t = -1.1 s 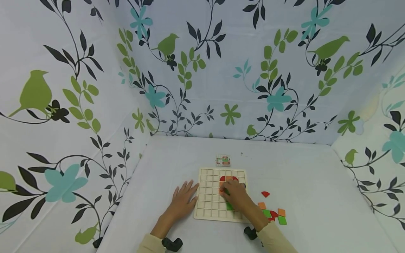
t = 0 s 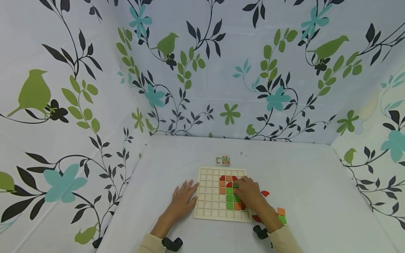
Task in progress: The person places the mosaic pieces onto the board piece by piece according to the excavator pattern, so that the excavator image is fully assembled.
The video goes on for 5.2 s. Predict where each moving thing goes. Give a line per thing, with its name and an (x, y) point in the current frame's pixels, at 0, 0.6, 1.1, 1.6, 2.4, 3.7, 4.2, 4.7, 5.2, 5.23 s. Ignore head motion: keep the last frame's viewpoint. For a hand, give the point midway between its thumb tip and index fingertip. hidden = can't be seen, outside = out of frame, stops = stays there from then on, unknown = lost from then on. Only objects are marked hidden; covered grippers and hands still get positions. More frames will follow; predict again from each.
red quarter-circle tile: (266, 193) (264, 193) (259, 190) (242, 185) (221, 197) stops
red quarter-circle tile: (256, 219) (256, 219) (256, 219) (256, 219) (256, 219) (256, 219) (256, 219) (254, 211) (253, 203) (253, 203)
right hand: (230, 188) (260, 194) (254, 190) (237, 184) (218, 197) (220, 197) (250, 206) (251, 213) (249, 205) (248, 204)

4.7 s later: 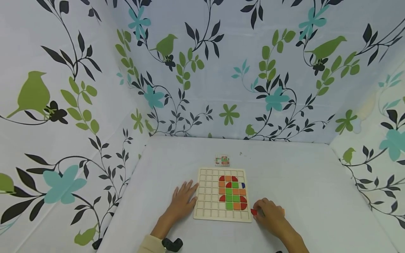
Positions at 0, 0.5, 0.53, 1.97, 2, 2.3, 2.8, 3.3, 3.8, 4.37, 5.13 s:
red quarter-circle tile: (254, 212) (253, 204) (253, 203) (221, 204) stops
orange square tile: (261, 203) (261, 203) (261, 203) (261, 203) (261, 203) (261, 203) (261, 203) (260, 200) (254, 187) (231, 178) (215, 184)
right hand: (250, 213) (248, 205) (248, 204) (218, 206) (218, 206) (219, 206) (253, 200) (256, 199) (250, 186) (226, 177) (210, 185)

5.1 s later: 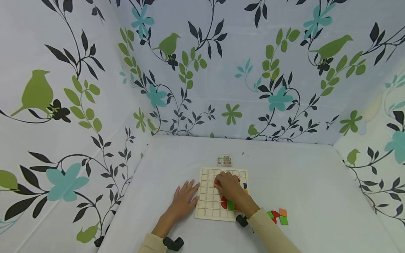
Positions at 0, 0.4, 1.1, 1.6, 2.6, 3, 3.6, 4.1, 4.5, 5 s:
green square tile: (283, 221) (283, 221) (283, 220) (282, 220) (282, 199) (267, 185) (230, 174) (210, 183) stops
right hand: (211, 185) (212, 185) (251, 196) (279, 215) (277, 198) (263, 185) (225, 174) (206, 183) (207, 184) (244, 192)

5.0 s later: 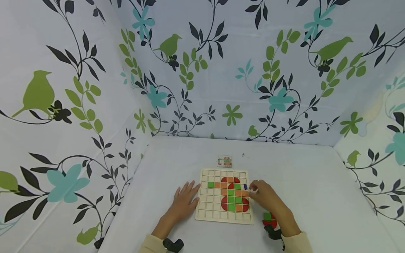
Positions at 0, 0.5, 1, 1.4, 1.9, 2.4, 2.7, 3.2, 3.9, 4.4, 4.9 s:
red quarter-circle tile: (266, 223) (265, 221) (262, 213) (261, 213) (261, 213) (257, 206) (255, 202) (256, 193) (221, 178) (204, 185) (203, 185)
right hand: (244, 193) (262, 219) (258, 214) (254, 215) (256, 213) (253, 207) (251, 203) (251, 195) (218, 180) (200, 186) (200, 186)

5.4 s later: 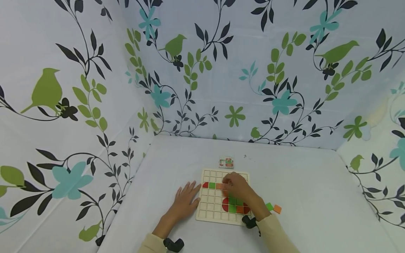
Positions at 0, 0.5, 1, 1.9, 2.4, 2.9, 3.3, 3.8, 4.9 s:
orange square tile: (277, 209) (277, 209) (277, 208) (274, 198) (260, 186) (233, 183) (208, 189) (204, 190) (205, 191)
right hand: (219, 184) (267, 199) (269, 204) (269, 197) (256, 185) (228, 184) (204, 189) (200, 192) (257, 200)

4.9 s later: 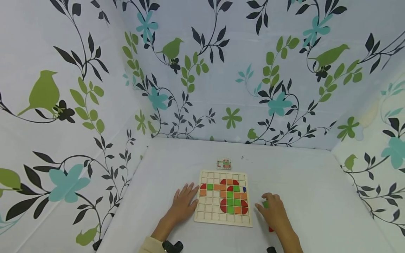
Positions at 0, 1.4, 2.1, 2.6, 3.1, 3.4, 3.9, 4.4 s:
green square tile: (265, 204) (253, 194) (227, 191) (202, 199) stops
right hand: (254, 200) (249, 194) (222, 190) (198, 200) (198, 200) (198, 201) (214, 201) (262, 222)

